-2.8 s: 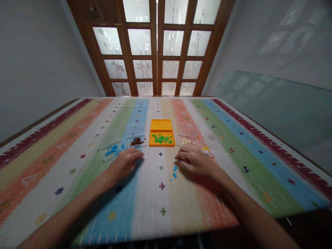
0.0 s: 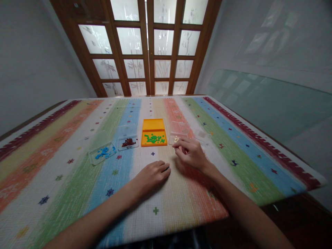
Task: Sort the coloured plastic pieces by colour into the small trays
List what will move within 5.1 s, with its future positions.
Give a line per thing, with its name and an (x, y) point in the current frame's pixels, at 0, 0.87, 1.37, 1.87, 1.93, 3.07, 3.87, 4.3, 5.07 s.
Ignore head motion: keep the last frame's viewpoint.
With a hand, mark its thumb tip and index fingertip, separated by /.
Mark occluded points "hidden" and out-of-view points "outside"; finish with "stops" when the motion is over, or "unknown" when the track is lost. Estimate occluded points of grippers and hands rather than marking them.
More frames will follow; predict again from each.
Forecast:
left hand: (167, 174)/(171, 175) (167, 172)/(168, 177) (160, 170)/(168, 173) unknown
right hand: (178, 147)/(173, 150) (176, 149)/(172, 152) (176, 150)/(172, 153) (176, 150)/(172, 153) (176, 150)/(172, 152) (179, 154)/(181, 160) (176, 159)/(178, 166) stops

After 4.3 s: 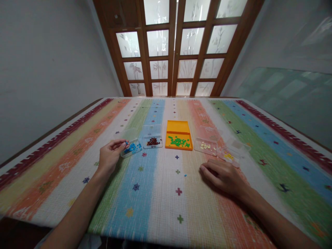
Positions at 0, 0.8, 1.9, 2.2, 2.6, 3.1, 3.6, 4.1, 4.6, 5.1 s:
clear box of blue pieces: (131, 147) (131, 147) (131, 147) (131, 147) (131, 147) (131, 147) (131, 147) (131, 148) (123, 141) (177, 150)
left hand: (130, 143)/(125, 141) (120, 140)/(124, 140) (185, 177)/(181, 182) (170, 161)/(170, 162) (134, 144)/(134, 145) (118, 144)/(119, 145) (125, 150)/(104, 129) (129, 154)/(112, 130) (123, 148)/(105, 131) (165, 157)/(157, 131)
right hand: (204, 168)/(204, 176) (204, 168)/(205, 176) (204, 168)/(206, 176) (204, 169)/(207, 178) (204, 169)/(205, 177) (204, 168)/(206, 176) (200, 169)/(204, 178) (201, 169)/(204, 178) (203, 166)/(201, 167) (186, 169)/(197, 134)

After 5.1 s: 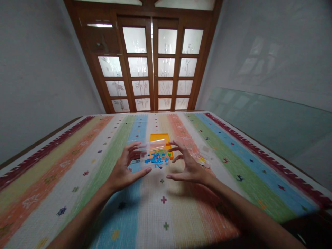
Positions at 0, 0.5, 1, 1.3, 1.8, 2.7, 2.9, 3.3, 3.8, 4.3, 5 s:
clear box of blue pieces: (157, 160) (165, 167) (164, 167) (164, 167) (163, 167) (163, 176) (163, 176) (164, 180) stops
clear box of brown pieces: (136, 156) (136, 156) (136, 156) (136, 156) (136, 156) (136, 156) (138, 156) (138, 150) (163, 166) (163, 167) (163, 173)
left hand: (149, 169)/(141, 146) (157, 176)/(155, 162) (157, 175)/(155, 167) (157, 175)/(155, 168) (157, 176)/(155, 170) (137, 167)/(125, 140) (136, 164)/(127, 141) (135, 157)/(129, 143) (157, 171)/(155, 161) (158, 173)/(156, 166) (159, 182)/(158, 173)
right hand: (168, 177)/(173, 144) (167, 177)/(171, 162) (168, 175)/(166, 164) (169, 174)/(166, 166) (168, 175)/(165, 166) (165, 192)/(159, 169) (165, 193)/(159, 169) (165, 191)/(162, 160) (165, 179)/(169, 151) (165, 179)/(163, 165) (186, 148)/(189, 134)

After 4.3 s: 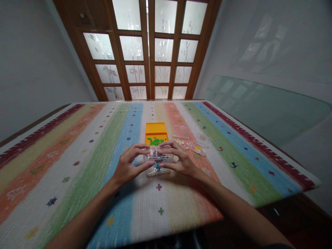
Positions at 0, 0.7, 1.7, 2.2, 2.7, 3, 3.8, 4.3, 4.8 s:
clear box of brown pieces: (158, 156) (158, 162) (157, 167) stops
clear box of cream pieces: (181, 142) (181, 142) (178, 140) (159, 156) (155, 154) (155, 154) (156, 158) (156, 161) (157, 162)
left hand: (152, 162)/(150, 154) (154, 171)/(152, 162) (154, 165)/(150, 141) (156, 166)/(148, 137) (152, 159)/(144, 148) (152, 159)/(145, 151) (154, 168)/(152, 150) (153, 174)/(154, 150) (145, 162)/(147, 143)
right hand: (160, 167)/(158, 154) (182, 137)/(186, 122) (188, 127)/(184, 122) (169, 146)/(165, 135) (163, 163)/(159, 148) (164, 163)/(159, 152) (165, 169)/(159, 157) (188, 139)/(190, 123) (202, 142)/(201, 132)

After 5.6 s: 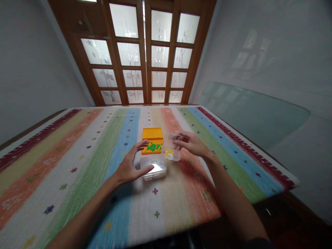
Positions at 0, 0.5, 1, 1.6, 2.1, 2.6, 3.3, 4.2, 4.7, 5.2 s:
clear box of blue pieces: (155, 176) (155, 176) (155, 176) (155, 176) (155, 176) (155, 176) (154, 173) (179, 156) (186, 151) (185, 151)
clear box of brown pieces: (154, 172) (154, 172) (154, 172) (154, 172) (154, 172) (154, 172) (154, 169) (179, 152) (186, 148) (186, 148)
clear box of cream pieces: (154, 166) (154, 166) (154, 166) (154, 166) (154, 166) (154, 166) (154, 165) (180, 147) (187, 144) (187, 144)
small clear box of yellow pieces: (171, 151) (151, 146) (150, 147) (152, 151) (151, 160) (152, 161) (153, 162) (180, 143) (188, 141) (187, 141)
left hand: (152, 165)/(149, 142) (149, 159)/(143, 137) (148, 154)/(143, 147) (148, 161)/(145, 150) (148, 170)/(148, 153) (148, 171)/(147, 154) (149, 172)/(146, 153) (139, 167)/(133, 177) (145, 163)/(141, 147) (150, 155)/(145, 133)
right hand: (173, 143)/(174, 143) (156, 154)/(152, 140) (153, 157)/(150, 144) (156, 160)/(152, 146) (157, 171)/(155, 153) (159, 180)/(156, 149) (157, 181)/(157, 148) (178, 159)/(183, 135) (184, 157)/(190, 137) (197, 151)/(204, 135)

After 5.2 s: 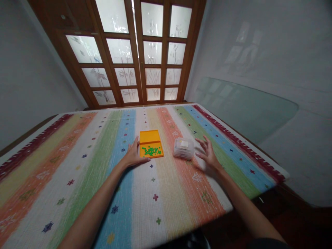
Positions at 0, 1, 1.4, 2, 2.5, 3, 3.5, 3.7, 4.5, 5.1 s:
orange-yellow box of green pieces: (151, 149) (141, 158) (152, 165) (153, 165) (153, 163) (150, 162) (147, 157) (148, 155) (145, 157) (151, 162)
left hand: (149, 159)/(142, 137) (140, 170)/(128, 145) (151, 181)/(136, 153) (151, 181)/(137, 154) (152, 182)/(137, 156) (152, 182)/(136, 158) (149, 179)/(135, 153) (143, 169)/(137, 152) (147, 172)/(139, 154) (152, 177)/(145, 164)
right hand: (195, 153)/(201, 136) (162, 150)/(156, 149) (162, 147)/(151, 152) (162, 147)/(152, 151) (163, 149)/(154, 152) (165, 151)/(157, 150) (159, 163)/(152, 160) (158, 166)/(154, 160) (156, 164)/(158, 154) (159, 167)/(160, 161)

